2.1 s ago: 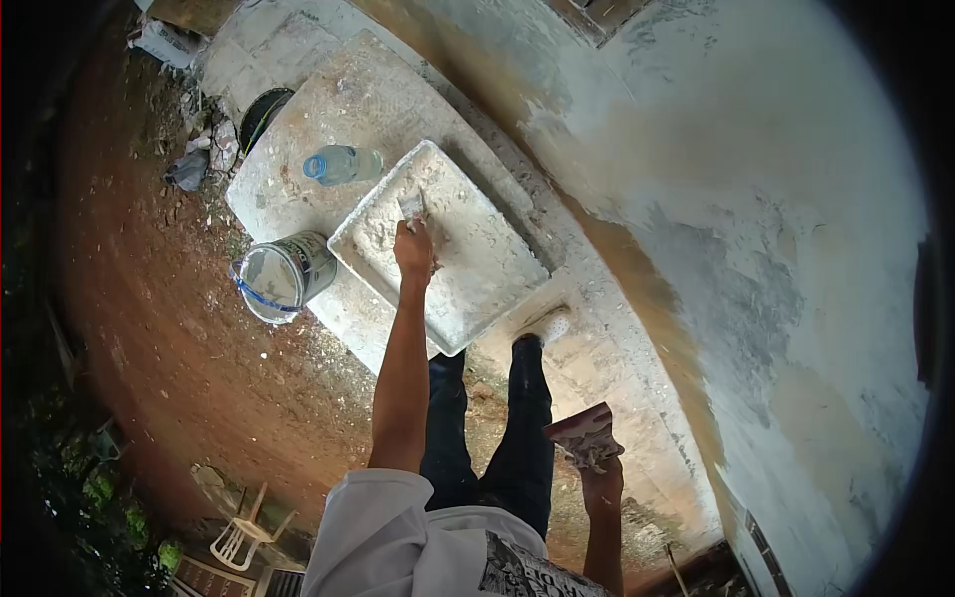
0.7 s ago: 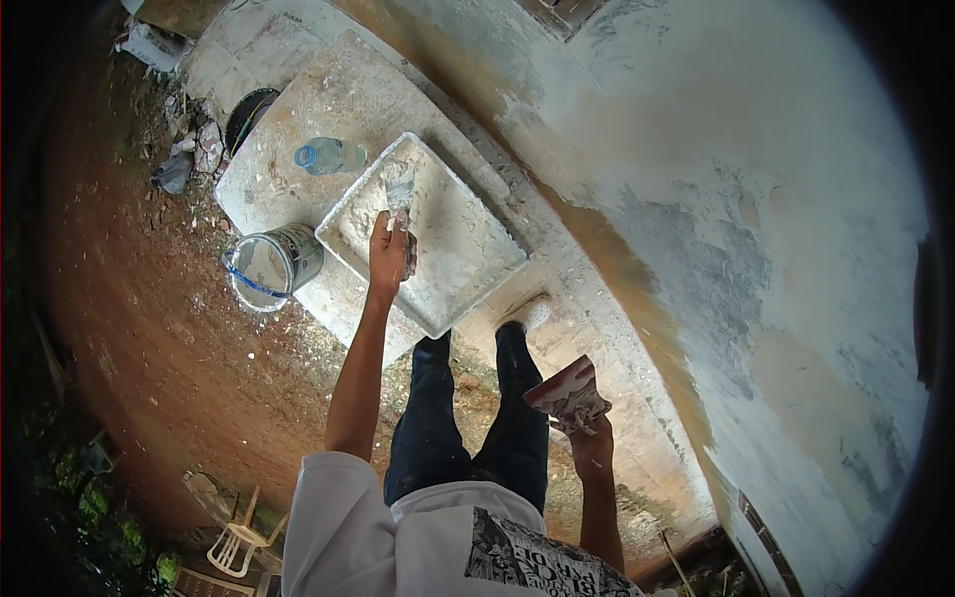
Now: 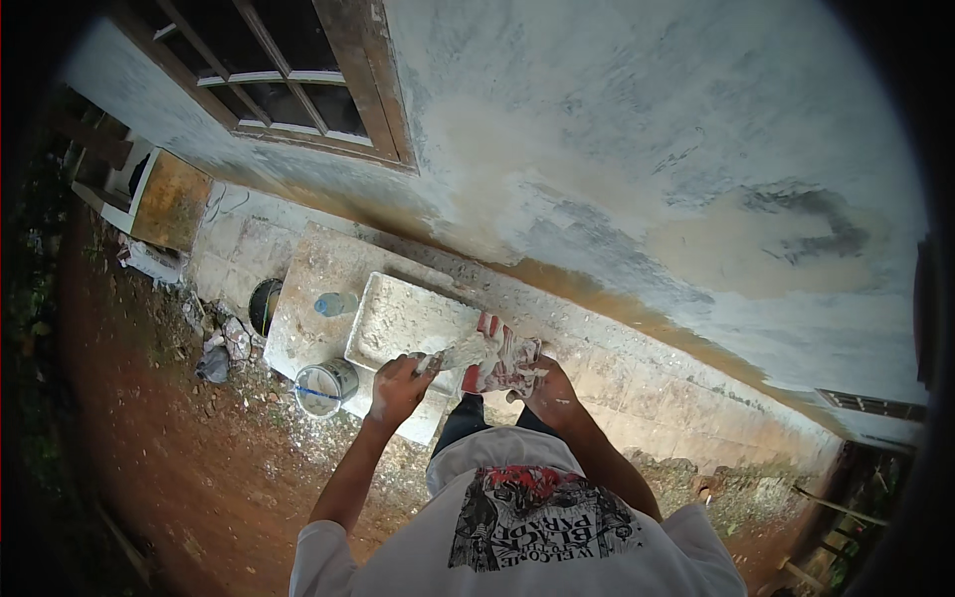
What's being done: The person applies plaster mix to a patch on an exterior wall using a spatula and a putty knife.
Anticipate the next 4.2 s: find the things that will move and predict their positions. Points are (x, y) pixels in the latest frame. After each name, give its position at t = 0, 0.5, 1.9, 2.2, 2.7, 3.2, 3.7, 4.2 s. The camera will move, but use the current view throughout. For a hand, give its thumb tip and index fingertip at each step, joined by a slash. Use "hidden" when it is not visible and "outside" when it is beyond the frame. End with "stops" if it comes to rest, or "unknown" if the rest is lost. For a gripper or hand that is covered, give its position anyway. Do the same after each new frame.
narrow metal putty knife: (449, 358) (482, 375) (542, 412) (557, 397) (541, 352) (647, 405) (621, 375) (682, 437)
wide red spatula: (500, 357) (610, 331) (603, 406) (606, 388) (660, 374) (691, 411) (665, 396) (723, 440)
left hand: (424, 377)/(438, 366) (473, 405)/(475, 385) (529, 437)/(537, 418) (540, 427)/(549, 409) (524, 371)/(534, 356) (630, 433)/(634, 415) (597, 387)/(610, 381) (664, 464)/(668, 445)
right hand: (535, 361)/(516, 355) (625, 367)/(622, 344) (611, 431)/(608, 402) (605, 414)/(605, 393) (671, 399)/(670, 382) (687, 429)/(697, 410) (677, 409)/(675, 399) (715, 457)/(728, 435)

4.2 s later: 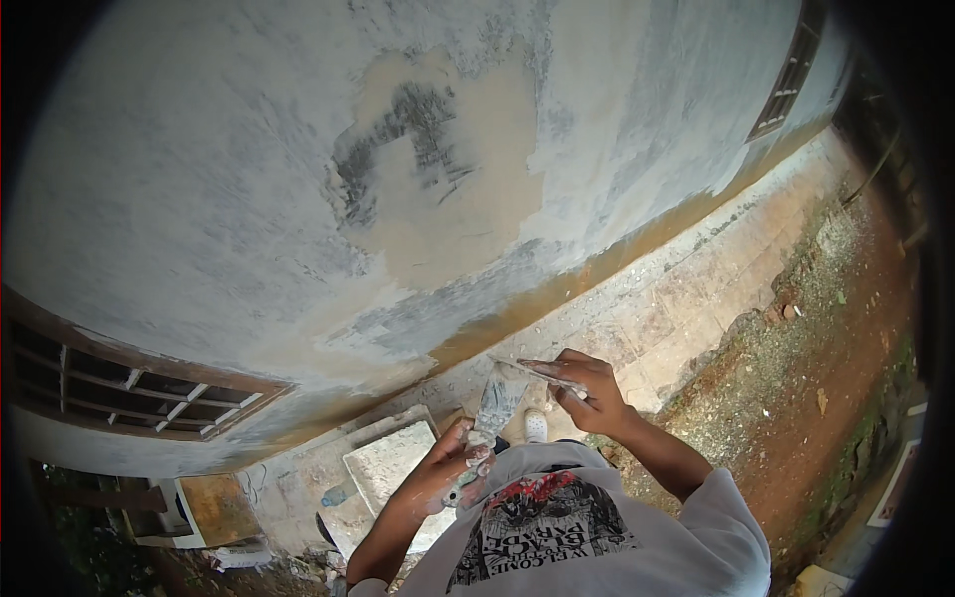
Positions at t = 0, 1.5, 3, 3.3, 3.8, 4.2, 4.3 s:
narrow metal putty knife: (491, 415) (513, 409) (500, 433) (501, 433) (493, 407) (479, 411) (466, 409)
wide red spatula: (543, 375) (568, 379) (560, 387) (567, 409) (546, 395) (542, 389) (555, 376)
left hand: (485, 452)/(488, 430) (509, 441)/(513, 421) (488, 465)/(498, 435) (489, 464)/(502, 433) (492, 441)/(496, 417) (458, 435)/(462, 427) (448, 436)/(451, 429)
right hand: (562, 391)/(537, 369) (578, 394)/(563, 372) (582, 406)/(569, 387) (580, 418)/(557, 399) (564, 401)/(554, 394) (572, 384)/(554, 380) (583, 379)/(569, 372)

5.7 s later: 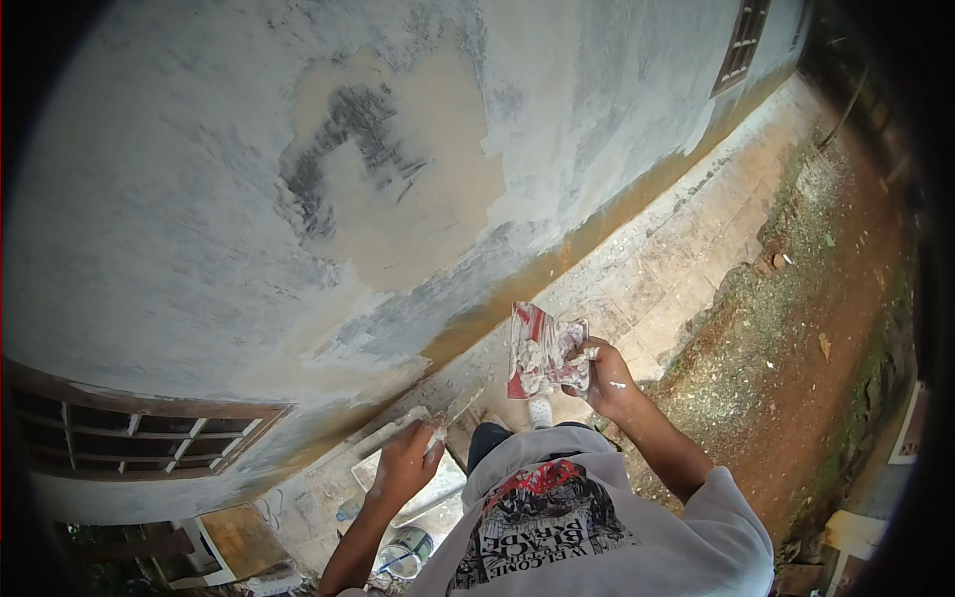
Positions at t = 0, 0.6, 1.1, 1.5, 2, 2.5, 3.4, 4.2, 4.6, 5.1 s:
narrow metal putty knife: (452, 416) (489, 419) (491, 400) (468, 397) (354, 375) (142, 301) (156, 357) (150, 344) stops
wide red spatula: (545, 354) (548, 385) (544, 379) (523, 370) (503, 329) (425, 224) (385, 158) (389, 137) (404, 183) (395, 169)
left hand: (438, 441)/(443, 424) (480, 450)/(487, 426) (483, 445)/(489, 417) (450, 426)/(452, 418) (356, 402)/(348, 383) (158, 304)/(141, 303) (173, 333)/(163, 318) (163, 318)/(162, 310) stops
right hand: (578, 350)/(561, 346) (563, 396)/(538, 375) (557, 387)/(540, 379) (552, 360)/(531, 358) (530, 330)/(511, 321) (449, 223)/(429, 214) (402, 132)/(394, 135) (408, 109)/(390, 106) (417, 154)/(402, 150) (421, 156)/(400, 142)

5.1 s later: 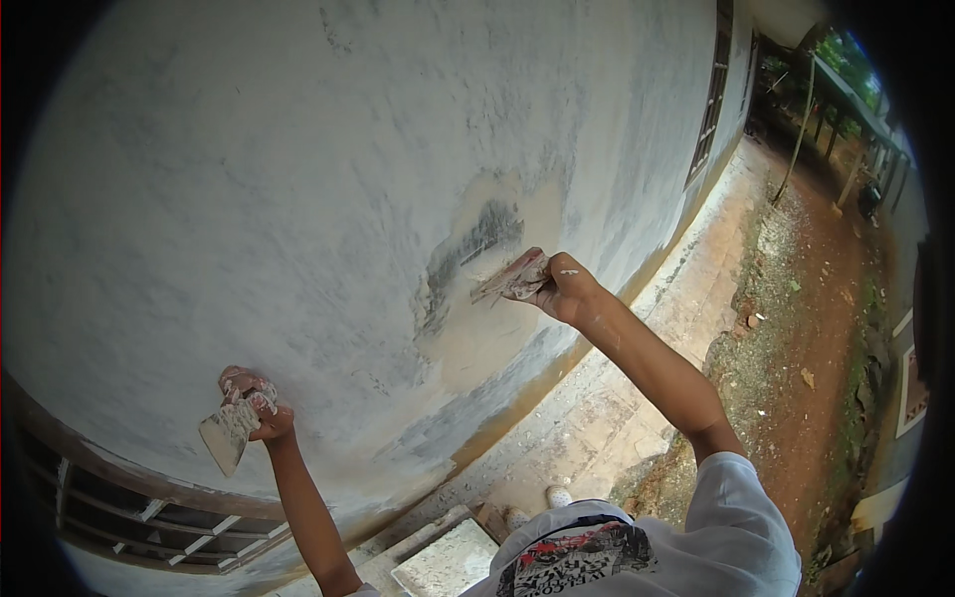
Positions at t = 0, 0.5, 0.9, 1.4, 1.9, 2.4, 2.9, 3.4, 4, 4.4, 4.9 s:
narrow metal putty knife: (233, 427) (235, 429) (239, 425) (240, 434) (234, 433) (237, 441) (243, 435) (323, 388) (498, 449) (492, 451) (497, 473)
wide red spatula: (512, 278) (506, 236) (492, 264) (505, 289) (519, 267) (493, 251) (485, 263) (543, 310) (547, 406) (542, 431) (556, 432)
left hand: (252, 398)/(242, 386) (258, 398)/(251, 387) (261, 396)/(243, 382) (258, 403)/(248, 389) (254, 399)/(244, 385) (255, 407)/(244, 394) (263, 402)/(254, 386) (354, 411)/(340, 388) (501, 479)/(508, 454) (468, 467)/(471, 459) (496, 498)/(498, 485)
right hand: (537, 268)/(516, 254) (528, 219)/(507, 219) (501, 233)/(490, 232) (520, 269)/(501, 255) (545, 255)/(520, 248) (513, 231)/(498, 224) (495, 224)/(489, 223) (584, 316)/(559, 296) (578, 420)/(543, 408) (567, 418)/(541, 418) (571, 433)/(551, 422)

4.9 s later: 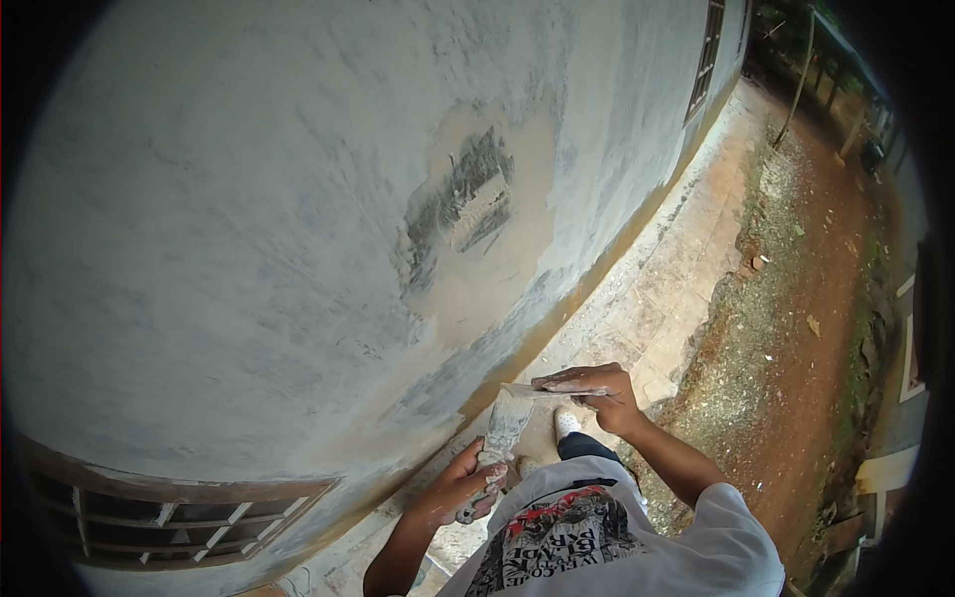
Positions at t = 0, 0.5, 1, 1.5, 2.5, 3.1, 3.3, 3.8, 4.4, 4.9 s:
narrow metal putty knife: (501, 437) (499, 421) (380, 405) (276, 406) (269, 401) stops
wide red spatula: (563, 391) (535, 403) (528, 351) (515, 195) (417, 260) (419, 243) (474, 241) (445, 244) (428, 245) (440, 217)
left hand: (502, 466)/(503, 449) (471, 451)/(476, 437) (379, 425)/(371, 407) (282, 435)/(286, 408) (275, 431)/(277, 403) stops
right hand: (579, 391)/(556, 380) (561, 395)/(535, 396) (561, 340)/(531, 335) (509, 207)/(516, 188) (415, 280)/(424, 250) (408, 285)/(412, 246) (474, 259)/(480, 226) (443, 251)/(429, 246) (426, 267)/(435, 238) (429, 237)/(441, 217)

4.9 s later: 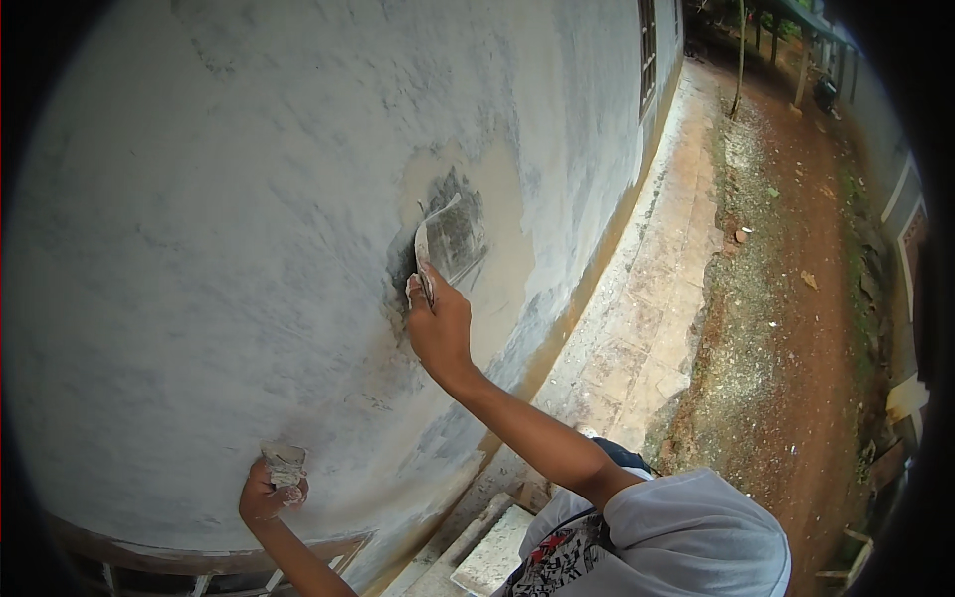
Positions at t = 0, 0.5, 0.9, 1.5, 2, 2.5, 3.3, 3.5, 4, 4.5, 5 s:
narrow metal putty knife: (285, 467) (283, 467) (276, 472) (269, 472) (268, 474) (268, 472) (265, 477) (262, 476) (264, 471) (262, 465) (259, 464)
wide red spatula: (424, 261) (462, 224) (465, 270) (434, 295) (414, 308) (412, 310) (414, 283) (415, 308) (410, 284) stops
left hand: (296, 493)/(295, 468) (295, 494)/(294, 470) (287, 495)/(284, 477) (281, 491)/(279, 470) (279, 494)/(277, 472) (280, 497)/(278, 472) (277, 497)/(271, 466) (276, 498)/(271, 467) (278, 495)/(271, 455) (273, 489)/(270, 459) (268, 490)/(265, 458)
right hand: (416, 282)/(424, 261) (454, 243)/(461, 221) (465, 277)/(460, 259) (438, 304)/(440, 275) (428, 334)/(423, 300) (432, 345)/(424, 301) (420, 315)/(421, 283) (423, 324)/(418, 301) (415, 319)/(414, 286) (412, 327)/(409, 290) (415, 329)/(410, 288)

